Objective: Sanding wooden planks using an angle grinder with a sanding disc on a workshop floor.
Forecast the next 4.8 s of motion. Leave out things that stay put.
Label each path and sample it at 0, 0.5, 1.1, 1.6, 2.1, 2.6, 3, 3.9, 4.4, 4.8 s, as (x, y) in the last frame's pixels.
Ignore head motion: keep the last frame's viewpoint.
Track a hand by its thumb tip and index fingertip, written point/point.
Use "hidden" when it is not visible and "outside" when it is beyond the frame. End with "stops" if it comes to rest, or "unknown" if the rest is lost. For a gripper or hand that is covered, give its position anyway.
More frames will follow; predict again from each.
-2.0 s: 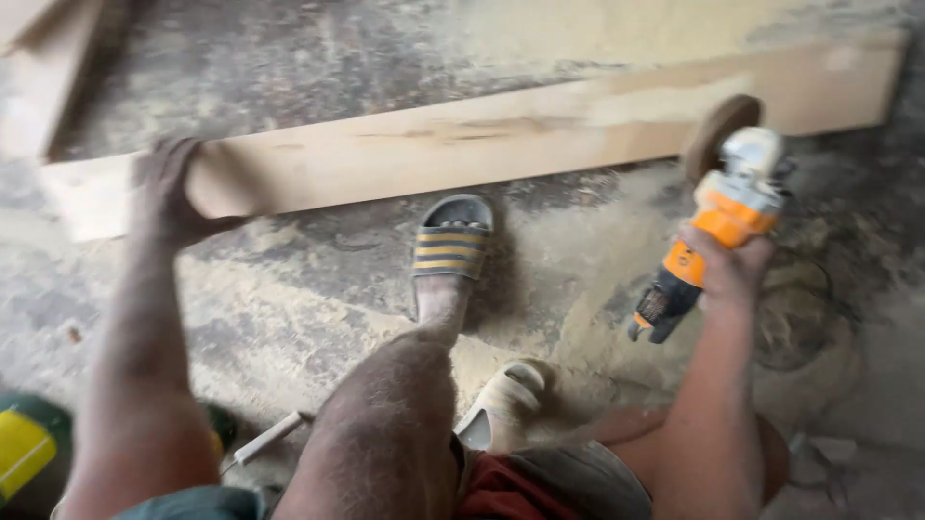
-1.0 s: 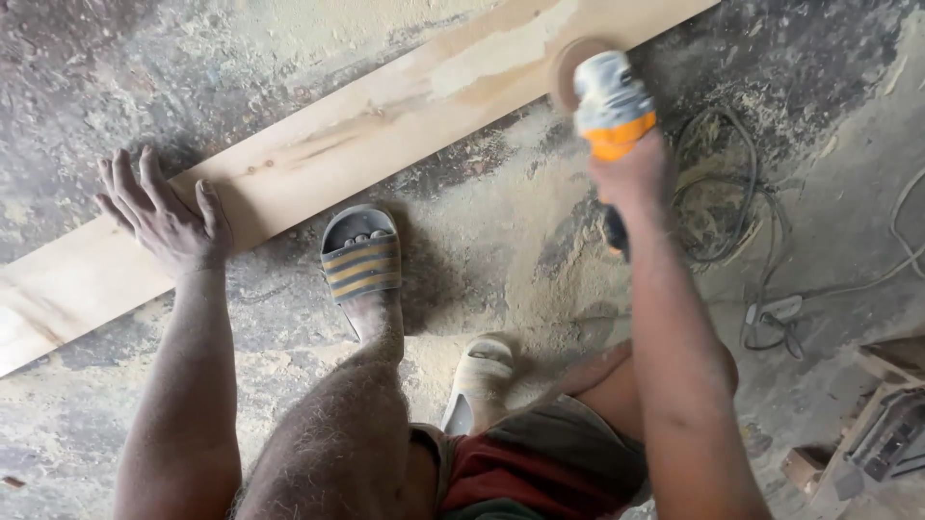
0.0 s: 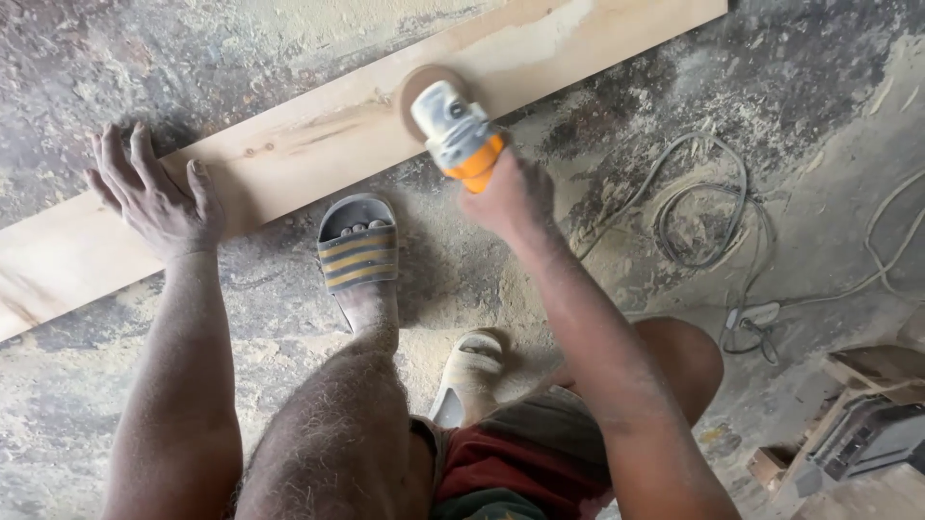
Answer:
orange angle grinder with sanding disc: (471, 159) (632, 124) (525, 142) (525, 124) (609, 96) (551, 127) (442, 109) (582, 82) (340, 162) (517, 97)
right hand: (475, 183)/(497, 145) (609, 157)/(634, 133) (515, 169)/(532, 147) (518, 157)/(542, 125) (590, 131)/(623, 104) (535, 156)/(556, 136) (450, 145)/(471, 99) (555, 121)/(581, 92) (364, 186)/(374, 148) (503, 135)/(530, 108)

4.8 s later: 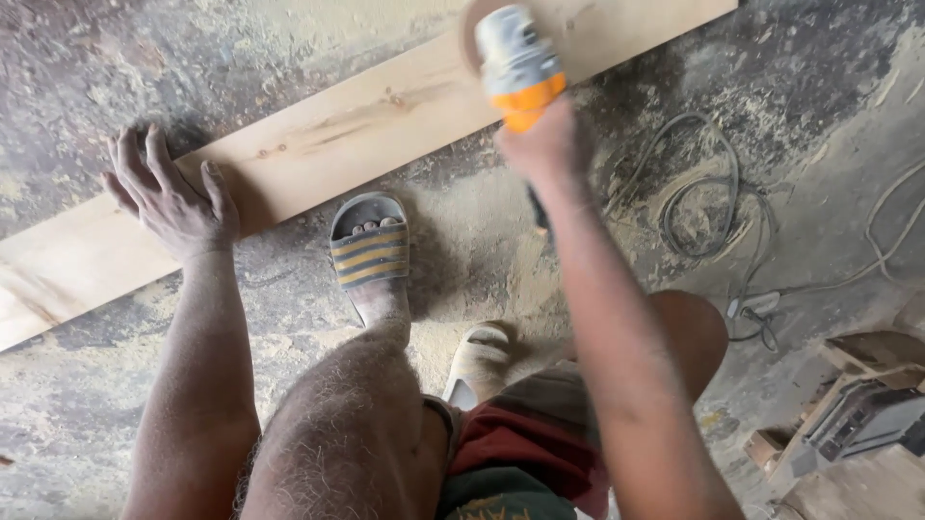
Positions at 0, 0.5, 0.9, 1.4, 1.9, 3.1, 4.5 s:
orange angle grinder with sanding disc: (528, 98) (455, 156) (479, 141) (609, 103) (478, 138) (420, 179) (489, 153)
long pale wooden plank: (330, 137) (335, 140) (329, 138) (335, 141) (326, 137) (170, 197) (177, 199)
left hand: (202, 159)/(160, 126) (203, 156)/(164, 125) (201, 157)/(155, 121) (208, 157)/(160, 124) (202, 158)/(156, 121) (192, 151)/(129, 116) (185, 164)/(122, 129)
right hand: (513, 134)/(540, 109) (454, 184)/(473, 162) (478, 167)/(500, 132) (582, 133)/(607, 106) (485, 165)/(502, 131) (429, 203)/(443, 168) (489, 180)/(509, 149)

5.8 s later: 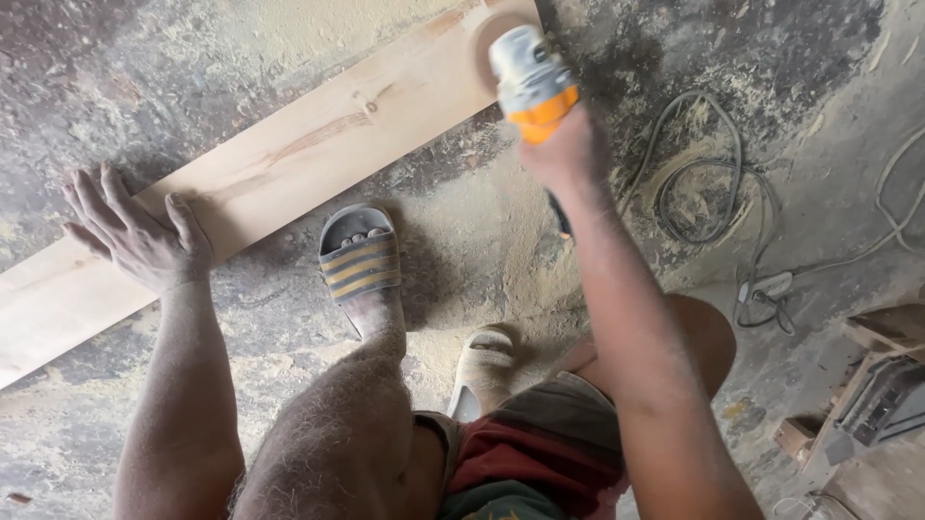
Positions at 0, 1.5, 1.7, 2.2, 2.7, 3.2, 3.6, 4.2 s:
orange angle grinder with sanding disc: (542, 110) (541, 58) (476, 90) (403, 156) (515, 86) (444, 158) (559, 141) (588, 113)
right hand: (532, 146)/(550, 114) (527, 97)/(557, 65) (468, 130)/(488, 98) (415, 182)/(429, 141) (503, 136)/(524, 102) (448, 183)/(468, 153) (543, 173)/(569, 142) (563, 139)/(587, 122)

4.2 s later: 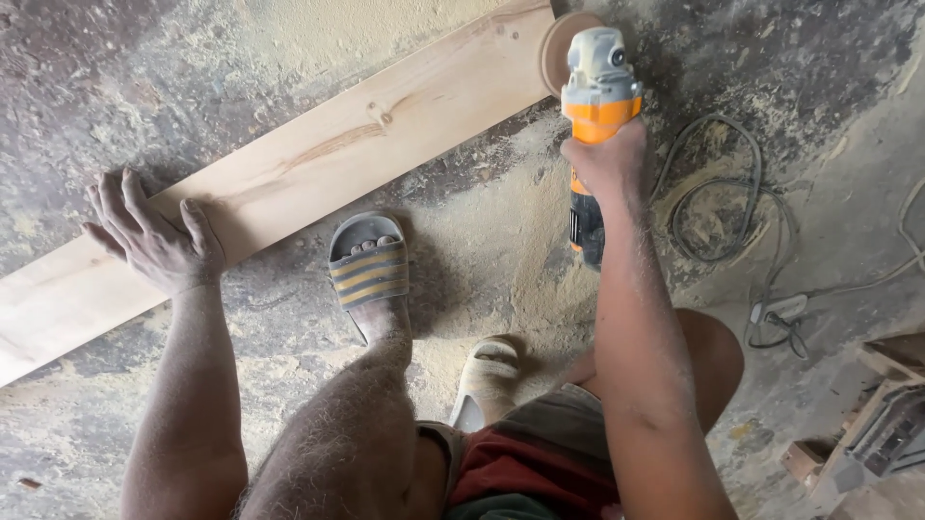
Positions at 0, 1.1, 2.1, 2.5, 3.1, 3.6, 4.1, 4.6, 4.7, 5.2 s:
orange angle grinder with sanding disc: (601, 123) (625, 195) (704, 256) (681, 236) (599, 239) (527, 216) (457, 249) (456, 254) (458, 256) (489, 229)
long pale wooden plank: (173, 235) (172, 243) (596, 51) (582, 35) (615, 32) (632, 25) (609, 20) (619, 29) (609, 30) (618, 27)
left hand: (182, 199)/(130, 169) (195, 206)/(129, 177) (383, 195)/(334, 92) (292, 237)/(230, 175) (365, 205)/(350, 186) (410, 182)/(408, 168) (404, 179)/(402, 168) (404, 176)/(400, 178) (403, 177)/(397, 173) (396, 182)/(395, 178)
right hand: (576, 148)/(600, 132) (605, 221)/(619, 204) (653, 258)/(686, 236) (642, 246)/(670, 226) (559, 261)/(587, 222) (512, 250)/(548, 214) (451, 271)/(474, 227) (444, 277)/(469, 232) (446, 276)/(470, 230) (471, 255)/(499, 221)

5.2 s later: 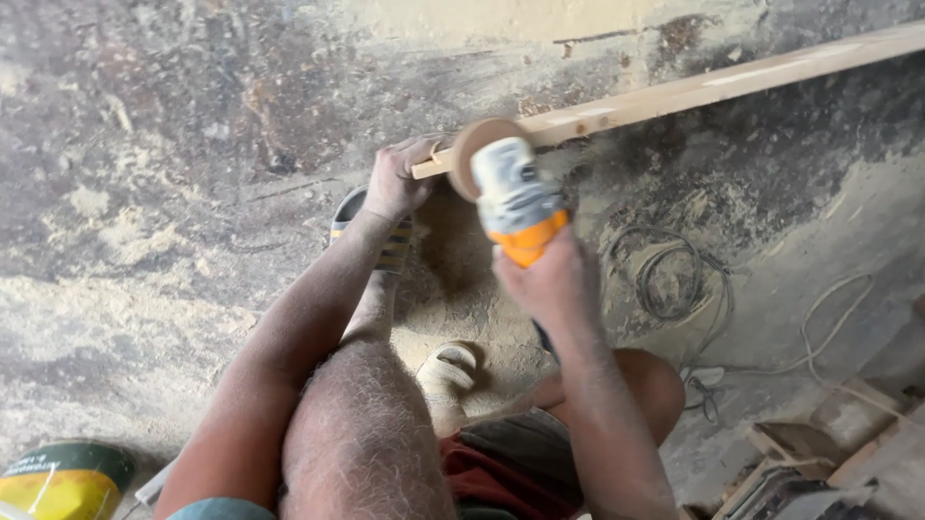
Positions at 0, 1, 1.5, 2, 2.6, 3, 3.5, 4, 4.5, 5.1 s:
orange angle grinder with sanding disc: (528, 234) (630, 204) (754, 190) (651, 255) (560, 217) (723, 177) (618, 195) (766, 209) (429, 222) (609, 178)
long pale wooden plank: (694, 91) (707, 94) (679, 101) (586, 112) (552, 114) (552, 116) (529, 120) (435, 114) (426, 125) (425, 133)
left hand: (439, 163)/(441, 160) (453, 160)/(455, 147) (443, 163)/(456, 146) (266, 205)/(241, 140) (361, 161)/(363, 142) (360, 161)/(365, 138) (357, 159)/(362, 141) (209, 165)/(200, 148) (286, 160)/(288, 141) (295, 154)/(297, 143)
right hand: (505, 253)/(537, 229) (601, 227)/(631, 207) (715, 207)/(744, 190) (620, 263)/(647, 236) (549, 236)/(580, 209) (675, 203)/(710, 196) (591, 222)/(629, 202) (728, 221)/(786, 193) (432, 234)/(450, 149) (578, 191)/(643, 126)

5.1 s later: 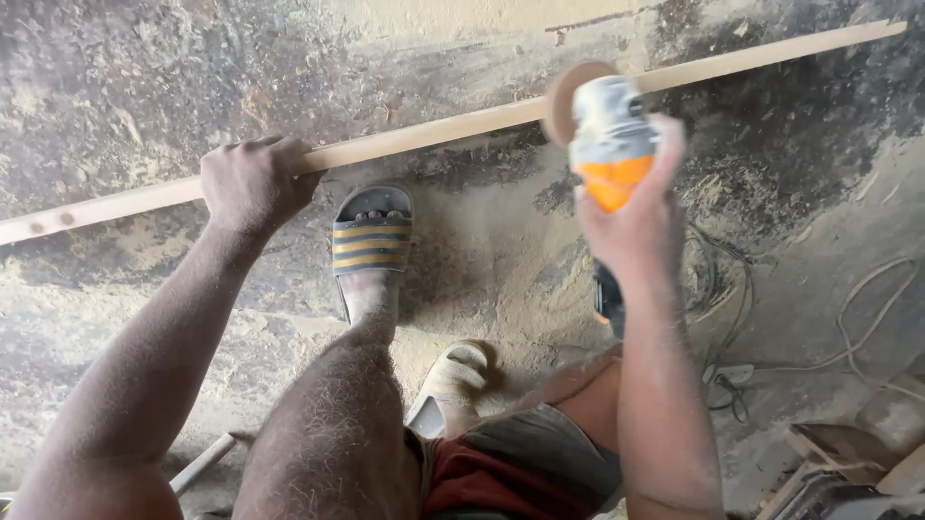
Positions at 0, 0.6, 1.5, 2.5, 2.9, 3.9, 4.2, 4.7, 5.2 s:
orange angle grinder with sanding disc: (614, 173) (478, 203) (584, 169) outside (820, 121) (546, 167) (528, 176) (782, 201) (754, 229)
long pale wooden plank: (426, 134) (416, 128) (429, 125) (434, 131) (419, 131) (430, 127) (420, 130) (408, 127) (557, 87)
left hand: (297, 164)/(299, 153) (301, 136)/(278, 164) (301, 138)/(290, 142) (304, 150)/(292, 149) (299, 150)/(282, 150) (303, 140)/(289, 152) (300, 142)/(286, 158) (183, 189)/(171, 173) (312, 136)/(324, 128)
right hand: (582, 189)/(648, 116) (483, 217)/(503, 139) (585, 190)/(636, 108) (915, 101)/outside (782, 153)/(893, 57) (545, 193)/(583, 97) (532, 202)/(562, 110) (761, 212)/(879, 167) (729, 243)/(850, 193)

